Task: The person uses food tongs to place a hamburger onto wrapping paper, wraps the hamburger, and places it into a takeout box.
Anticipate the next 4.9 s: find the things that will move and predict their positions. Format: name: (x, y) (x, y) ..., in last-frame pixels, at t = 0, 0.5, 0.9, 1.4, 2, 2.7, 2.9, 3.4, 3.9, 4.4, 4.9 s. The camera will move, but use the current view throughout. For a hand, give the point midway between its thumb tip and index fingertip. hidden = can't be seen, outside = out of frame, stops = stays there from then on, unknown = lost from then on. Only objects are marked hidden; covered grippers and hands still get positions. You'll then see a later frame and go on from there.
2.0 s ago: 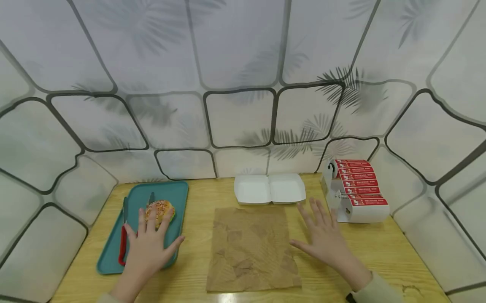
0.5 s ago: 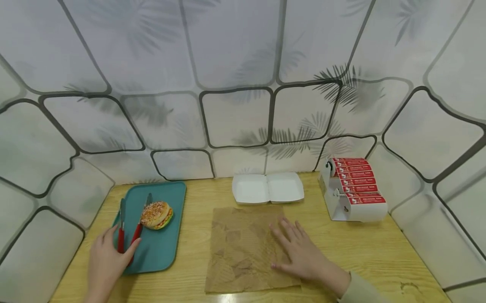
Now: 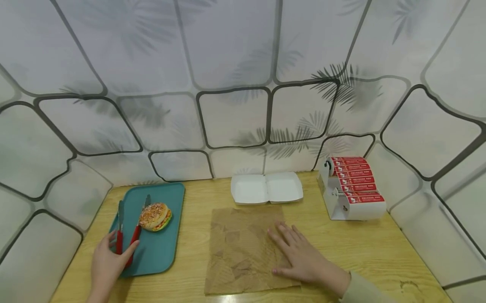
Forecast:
red-handled metal tongs: (138, 228) (138, 228) (139, 227) (139, 228) (132, 227) (127, 232) (128, 232) (133, 240) (141, 246) (141, 248) (141, 250)
left hand: (126, 236) (125, 239) (127, 240) (124, 242) (117, 243) (106, 247) (106, 249) (110, 257) (119, 263) (119, 265) (119, 270)

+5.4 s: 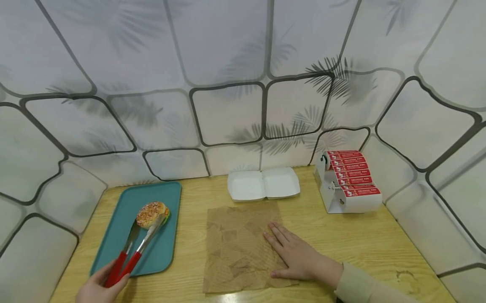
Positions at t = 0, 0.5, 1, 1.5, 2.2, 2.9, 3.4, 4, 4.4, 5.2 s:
red-handled metal tongs: (139, 252) (141, 252) (146, 251) (146, 249) (146, 249) (157, 247) (172, 246) (199, 255) (209, 262) (218, 273)
sesame bun hamburger: (153, 215) (154, 215) (154, 214) (155, 214) (155, 213) (169, 208) (186, 206) (219, 215) (231, 223) (244, 234)
left hand: (124, 269) (125, 267) (134, 263) (134, 260) (132, 257) (144, 253) (160, 250) (188, 258) (197, 263) (208, 271)

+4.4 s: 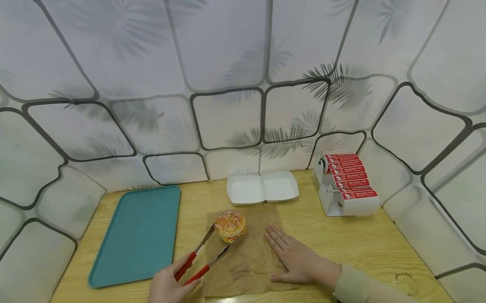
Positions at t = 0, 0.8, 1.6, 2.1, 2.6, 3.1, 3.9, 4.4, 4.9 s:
red-handled metal tongs: (209, 266) (218, 276) (218, 278) (217, 279) (214, 280) (203, 280) (189, 262) (171, 250) (156, 247)
sesame bun hamburger: (231, 226) (244, 237) (245, 240) stops
left hand: (197, 267) (208, 274) (208, 275) (207, 276) (203, 277) (192, 277) (177, 262) (158, 251) (144, 249)

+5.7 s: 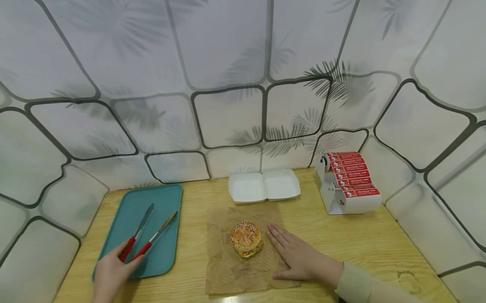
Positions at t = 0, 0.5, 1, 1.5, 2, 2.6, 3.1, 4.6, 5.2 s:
left hand: (137, 247) (136, 250) (135, 249) (135, 243) (148, 233) (173, 228) (189, 222) (207, 215) (211, 215)

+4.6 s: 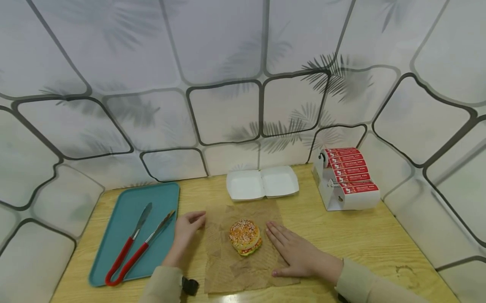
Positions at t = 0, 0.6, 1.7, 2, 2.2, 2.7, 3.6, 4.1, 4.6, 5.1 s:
brown wrapping paper: (247, 258) (247, 258) (247, 258) (247, 259) (248, 258) (253, 258) (256, 257) stops
left hand: (205, 214) (209, 214) (214, 211) (222, 214) (231, 218) (247, 233) (248, 245) stops

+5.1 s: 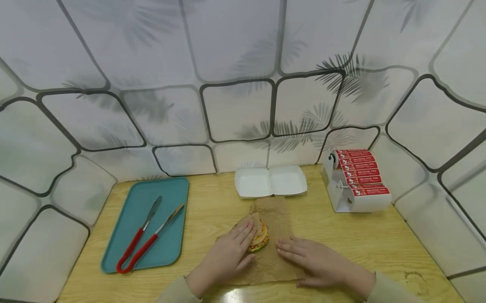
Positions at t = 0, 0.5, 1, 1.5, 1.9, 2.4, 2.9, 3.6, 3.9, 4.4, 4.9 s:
brown wrapping paper: (264, 253) (265, 252) (267, 244) (257, 238) (256, 237) (258, 237) (257, 238) (257, 236) stops
right hand: (284, 267) (290, 259) (279, 240) (259, 222) (255, 217) (252, 216) (250, 213) (256, 207) (271, 200) (286, 198) (289, 201)

